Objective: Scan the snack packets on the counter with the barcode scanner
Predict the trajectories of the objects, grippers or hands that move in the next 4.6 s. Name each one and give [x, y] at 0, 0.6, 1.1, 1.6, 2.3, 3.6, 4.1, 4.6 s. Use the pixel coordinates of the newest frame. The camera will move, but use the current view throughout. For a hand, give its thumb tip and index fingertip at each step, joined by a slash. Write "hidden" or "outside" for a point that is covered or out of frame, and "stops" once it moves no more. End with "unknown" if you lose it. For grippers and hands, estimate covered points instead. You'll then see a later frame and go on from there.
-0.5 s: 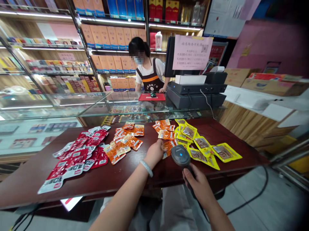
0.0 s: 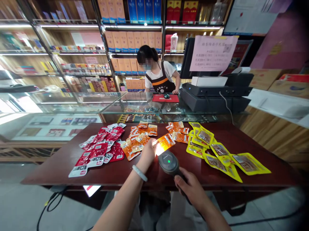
handheld barcode scanner: [194, 163] [187, 158] [189, 161] [193, 163] hidden [186, 161] [184, 162] [176, 145]
orange snack packet: [164, 143] [141, 138] [141, 138] [141, 138] hidden hidden hidden hidden
orange snack packet: hidden [181, 136] [181, 139] [178, 139] [143, 129] hidden hidden hidden
orange snack packet: hidden hidden hidden hidden [173, 130] [168, 145] [166, 145] [133, 123]
left hand: [158, 144]/[158, 143] [178, 137]/[180, 132] [179, 144]/[176, 140] [178, 142]/[174, 138] [149, 130]/[143, 126] [166, 149]/[164, 138] [162, 143]/[160, 138] [149, 122]/[144, 116]

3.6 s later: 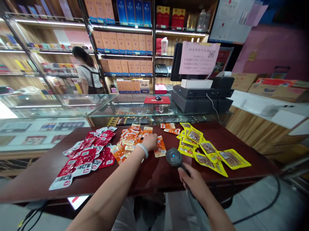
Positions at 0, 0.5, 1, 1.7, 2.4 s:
handheld barcode scanner: [177, 162] [175, 163] [167, 146] [177, 148] [181, 157]
orange snack packet: [160, 147] [158, 147] [124, 127] [129, 135] [129, 135]
orange snack packet: [172, 131] [172, 131] [172, 131] [172, 136] [164, 145]
left hand: [159, 151]/[156, 140] [154, 146]/[152, 141] [141, 125]/[136, 119] [172, 139]/[172, 133] [160, 151]/[156, 144]
right hand: [178, 167]/[176, 167] [177, 167]/[178, 174] [168, 150]/[169, 155] [178, 151]/[176, 153] [182, 162]/[180, 166]

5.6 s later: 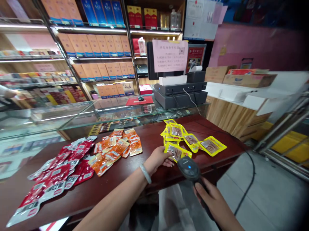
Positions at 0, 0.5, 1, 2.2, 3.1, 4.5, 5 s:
handheld barcode scanner: [192, 175] [158, 124] [154, 127] [177, 140] [177, 144] [186, 145] [182, 148]
yellow snack packet: [177, 152] [149, 128] [144, 130] [141, 132] stops
yellow snack packet: hidden [168, 146] [168, 146] [168, 146] [156, 143] [134, 129] [134, 129]
yellow snack packet: hidden hidden hidden hidden [170, 129] [172, 131] [160, 134]
left hand: [174, 153]/[173, 152] [141, 124]/[142, 126] [136, 128]/[138, 128] [149, 130]/[150, 127] [151, 143]/[151, 143] [167, 137]/[165, 137] [162, 136]/[156, 140]
right hand: [194, 183]/[190, 181] [160, 128]/[163, 135] [154, 128]/[158, 134] [177, 143]/[178, 148] [178, 146]/[178, 152] [187, 148]/[186, 155] [183, 151]/[182, 156]

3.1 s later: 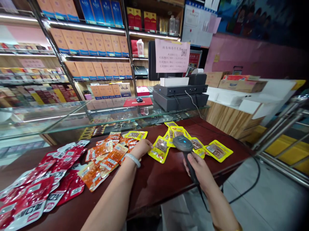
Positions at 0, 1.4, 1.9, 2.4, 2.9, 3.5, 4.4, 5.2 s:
handheld barcode scanner: [185, 150] [196, 151] [191, 155] [170, 147] [184, 160] [199, 164] [181, 166] [192, 163]
yellow snack packet: [159, 149] [135, 132] stops
yellow snack packet: [177, 133] [178, 136] [167, 139] [153, 146] [134, 154] [138, 154] stops
yellow snack packet: hidden hidden [183, 148] [183, 148] [183, 148] [178, 153] [131, 143] [131, 144]
yellow snack packet: hidden hidden hidden hidden [175, 139] [175, 139] [175, 139] [173, 147]
left hand: [153, 148]/[153, 149] [171, 141]/[168, 141] [165, 141]/[159, 145] [152, 148]/[147, 151] [134, 147]/[130, 139] [170, 153]/[168, 151] [131, 144]/[122, 137] [177, 155]/[181, 155]
right hand: [187, 153]/[186, 160] [198, 155]/[196, 163] [193, 159]/[190, 164] [172, 149]/[174, 158] [187, 164]/[185, 168] [203, 169]/[201, 178] [185, 172]/[183, 179] [195, 167]/[190, 170]

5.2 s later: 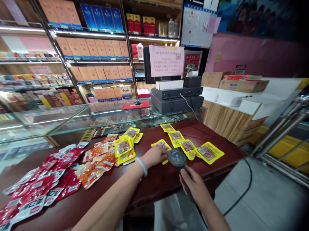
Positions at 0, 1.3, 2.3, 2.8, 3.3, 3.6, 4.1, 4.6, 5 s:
handheld barcode scanner: [180, 164] [151, 172] [206, 172] [178, 170] [149, 169] [142, 165] [141, 163] [168, 159] [180, 155]
yellow snack packet: [162, 149] [114, 162] [112, 174] stops
yellow snack packet: [188, 148] [188, 148] [189, 146] [149, 157] [132, 157] [121, 157] [117, 157] [110, 154] [110, 154]
left hand: [167, 157]/[172, 157] [117, 160]/[107, 153] [191, 153]/[188, 154] [148, 163]/[147, 161] unknown
right hand: [181, 169]/[178, 171] [153, 179]/[155, 186] [208, 179]/[204, 184] [181, 176]/[180, 185] [151, 175]/[154, 184] [144, 170]/[147, 178] [143, 166]/[146, 176] [171, 163]/[169, 170] [183, 158]/[180, 165]

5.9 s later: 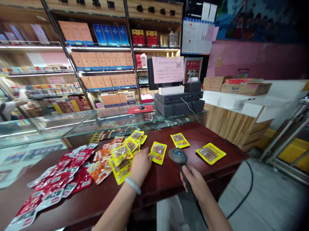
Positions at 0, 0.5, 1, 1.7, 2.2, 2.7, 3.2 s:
handheld barcode scanner: [181, 162] [176, 163] [164, 161] [195, 160] [188, 164] [183, 166] [168, 164]
yellow snack packet: [158, 153] [160, 157] [135, 147] [128, 147] stops
yellow snack packet: [180, 140] [180, 140] [180, 140] [179, 139] [165, 156] [163, 161] [151, 155]
left hand: [151, 156]/[149, 152] [156, 161]/[153, 155] [132, 151]/[127, 146] [184, 148]/[185, 139] [166, 163]/[166, 160] [163, 162]/[156, 155] [147, 157]/[142, 151]
right hand: [183, 165]/[182, 173] [178, 165]/[179, 175] [166, 165]/[168, 175] [196, 163]/[194, 171] [191, 167]/[189, 176] [186, 169]/[185, 177] [170, 167]/[171, 177]

